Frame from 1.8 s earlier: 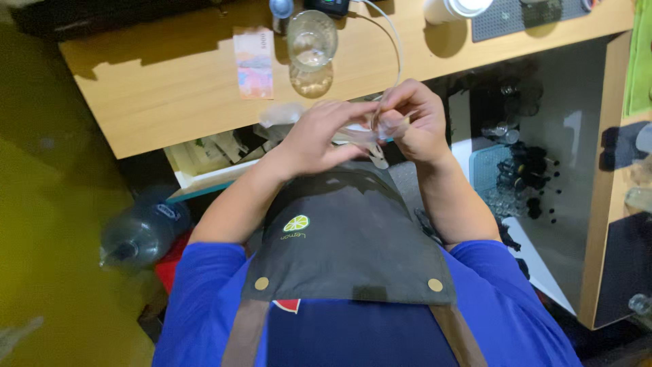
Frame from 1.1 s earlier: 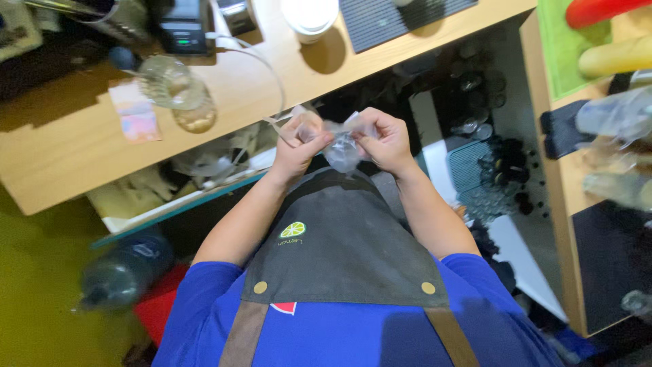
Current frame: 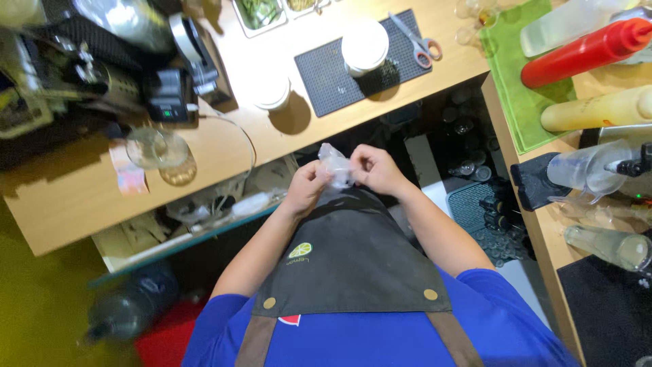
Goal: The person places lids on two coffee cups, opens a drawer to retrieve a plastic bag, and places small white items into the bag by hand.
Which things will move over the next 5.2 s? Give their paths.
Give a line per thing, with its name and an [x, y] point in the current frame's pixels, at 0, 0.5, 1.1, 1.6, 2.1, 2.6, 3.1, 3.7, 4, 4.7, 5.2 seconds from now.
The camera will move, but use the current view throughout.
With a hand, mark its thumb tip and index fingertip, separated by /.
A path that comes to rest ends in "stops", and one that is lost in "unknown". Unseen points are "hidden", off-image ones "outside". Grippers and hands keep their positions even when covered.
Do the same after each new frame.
clear plastic carrier bag: [335, 166] [328, 150] [360, 136] [360, 139] [362, 133] [352, 128] [326, 120] [304, 109] [308, 88] [305, 82] [307, 88]
white lidded paper cup: [270, 92] [270, 92] [270, 92] [270, 92] [270, 92] [270, 92] [270, 92] [299, 59] [311, 45] [308, 64] [307, 72]
left hand: [330, 173]/[330, 175] [311, 140]/[309, 140] [342, 127]/[347, 121] [343, 127]/[334, 110] [349, 137]/[356, 129] [346, 140]/[338, 129] [315, 131]/[314, 104] [300, 121]/[288, 95] [311, 98]/[294, 69] [288, 66]/[283, 49] [291, 92]/[292, 90]
right hand: [352, 171]/[355, 167] [346, 166]/[349, 150] [379, 148]/[378, 141] [384, 141]/[386, 132] [365, 122]/[371, 114] [364, 130]/[360, 117] [344, 121]/[326, 106] [309, 81]/[279, 28] [318, 74]/[300, 5] [327, 94]/[301, 38] [331, 89]/[295, 62]

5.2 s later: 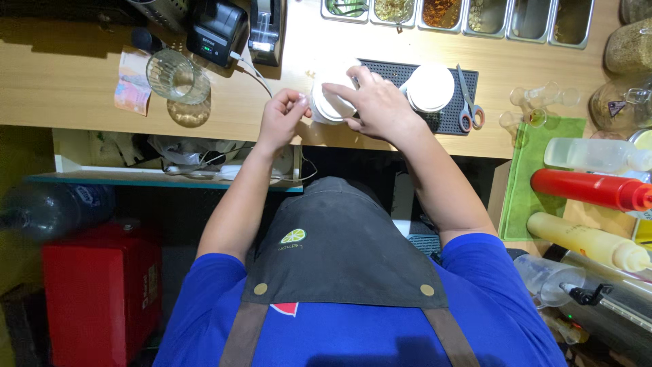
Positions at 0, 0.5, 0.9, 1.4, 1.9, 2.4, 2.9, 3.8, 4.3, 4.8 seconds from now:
clear plastic carrier bag: [322, 107] [323, 89] [334, 92] [339, 90] [315, 85] [320, 85] [323, 94] [335, 101] [322, 101] [325, 99]
white lidded paper cup: [429, 89] [429, 89] [424, 92] [422, 80] [346, 87] [333, 86] [335, 95] [335, 95] [327, 96] [334, 89]
left hand: [305, 100]/[307, 97] [286, 80]/[293, 57] [291, 82]/[296, 55] [297, 84]/[304, 54] [291, 82]/[297, 51] [316, 80]/[321, 31] [292, 75]/[291, 16] [313, 96]/[320, 57] [303, 115]/[297, 84] [299, 114]/[298, 110]
right hand: [345, 122]/[324, 82] [342, 121]/[361, 97] [411, 129]/[433, 64] [411, 98]/[432, 42] [341, 119]/[347, 44] [331, 126]/[330, 55] [349, 115]/[371, 87] [360, 109]/[370, 111] [328, 126]/[339, 117] [359, 99]/[356, 101]

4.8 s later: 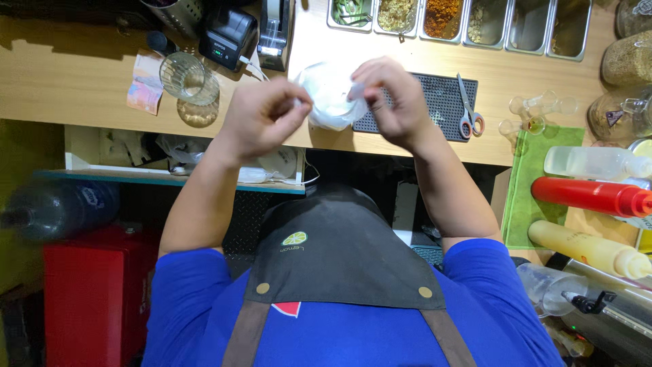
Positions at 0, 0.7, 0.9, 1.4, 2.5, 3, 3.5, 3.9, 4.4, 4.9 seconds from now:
clear plastic carrier bag: [329, 96] [346, 70] [344, 66] [331, 88] [331, 88] [331, 88] [331, 88] [331, 88] [331, 88] [326, 129]
white lidded paper cup: [331, 94] [331, 94] [331, 94] [331, 94] [331, 94] [331, 94] [331, 94] [331, 94] [331, 94] [330, 135]
scissors with red and grey handles: [469, 112] [469, 112] [469, 112] [469, 112] [469, 112] [469, 112] [473, 129] [411, 16] outside hidden
left hand: [304, 109]/[303, 106] [323, 48]/outside [328, 42]/outside [271, 114]/[272, 77] [390, 173]/[391, 168] [383, 167]/[387, 150] [380, 167]/[385, 150] [357, 179]/[359, 166] [293, 208]/[287, 194] [337, 162]/[326, 131]
right hand: [361, 94]/[359, 97] [420, 50]/[409, 43] [411, 33]/[402, 30] [417, 181]/[399, 139] [481, 175]/[479, 169] [446, 161]/[448, 148] [472, 158]/[476, 136] [427, 42]/[425, 20] outside [342, 165]/[344, 126]

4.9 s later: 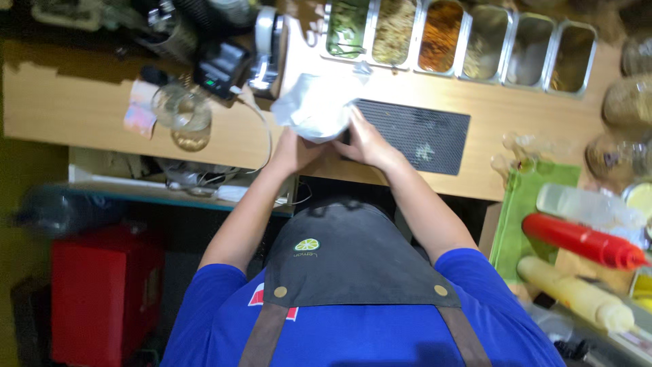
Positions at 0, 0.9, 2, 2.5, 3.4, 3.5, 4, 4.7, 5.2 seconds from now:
clear plastic carrier bag: [316, 104] [478, 153] [412, 146] stops
white lidded paper cup: [320, 110] [462, 151] [477, 135] stops
white paper tissue: hidden hidden hidden hidden [257, 162] [278, 186] [388, 318] outside outside
left hand: [328, 141]/[317, 110] [432, 169]/[441, 126] [297, 166]/[293, 151] unknown
right hand: [333, 145]/[335, 104] [439, 170]/[445, 143] [403, 213]/[399, 195] [261, 178]/[264, 158] [265, 183]/[273, 156] [288, 196]/[293, 180] [395, 335]/[409, 327] outside outside

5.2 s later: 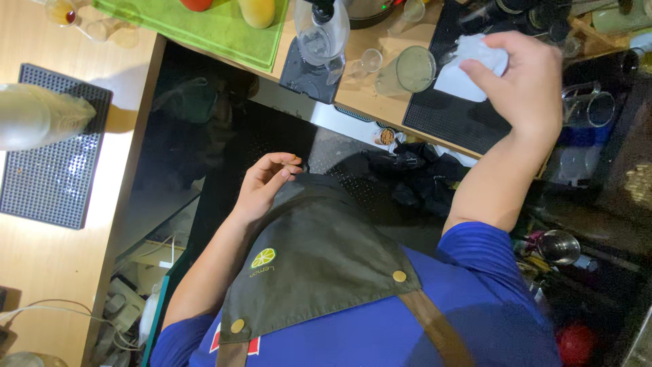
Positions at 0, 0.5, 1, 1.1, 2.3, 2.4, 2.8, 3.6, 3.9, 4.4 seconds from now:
white paper tissue: [471, 67] [253, 202] [73, 264] [51, 242] outside outside outside outside outside outside
left hand: [288, 172]/[293, 159] [238, 203]/[236, 188] [100, 283]/[82, 270] [92, 294]/[70, 282] [54, 328]/[47, 317] [56, 328]/[50, 316] [58, 329]/[53, 318] [58, 338]/[53, 328] [59, 335]/[53, 325] [61, 341]/[55, 332]
right hand: [478, 65]/[487, 49] [254, 188]/[249, 177] [67, 257]/[44, 253] [45, 243]/[24, 233] outside outside [31, 285]/[19, 293] outside outside outside

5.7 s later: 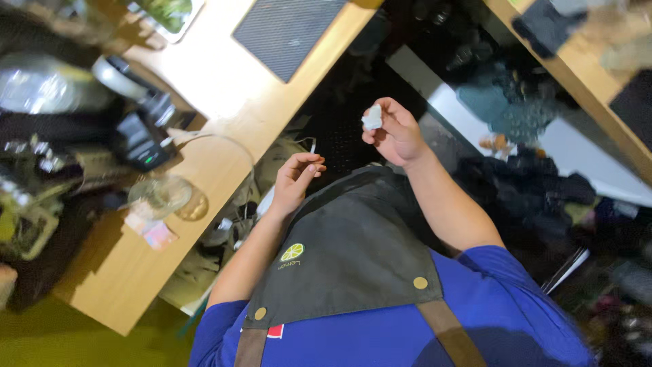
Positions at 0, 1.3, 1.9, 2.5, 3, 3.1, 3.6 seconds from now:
left hand: [314, 167]/[317, 157] [429, 127]/[435, 123] [428, 119]/[434, 112] [319, 132]/[321, 123] [262, 107]/[265, 107] [244, 96]/[249, 94] [230, 34]/[230, 31]
right hand: [381, 116]/[378, 109] [609, 153]/[610, 156] [422, 149]/[418, 153] [365, 123]/[364, 122] [295, 91]/[293, 91] [286, 73]/[282, 70] [277, 5]/outside

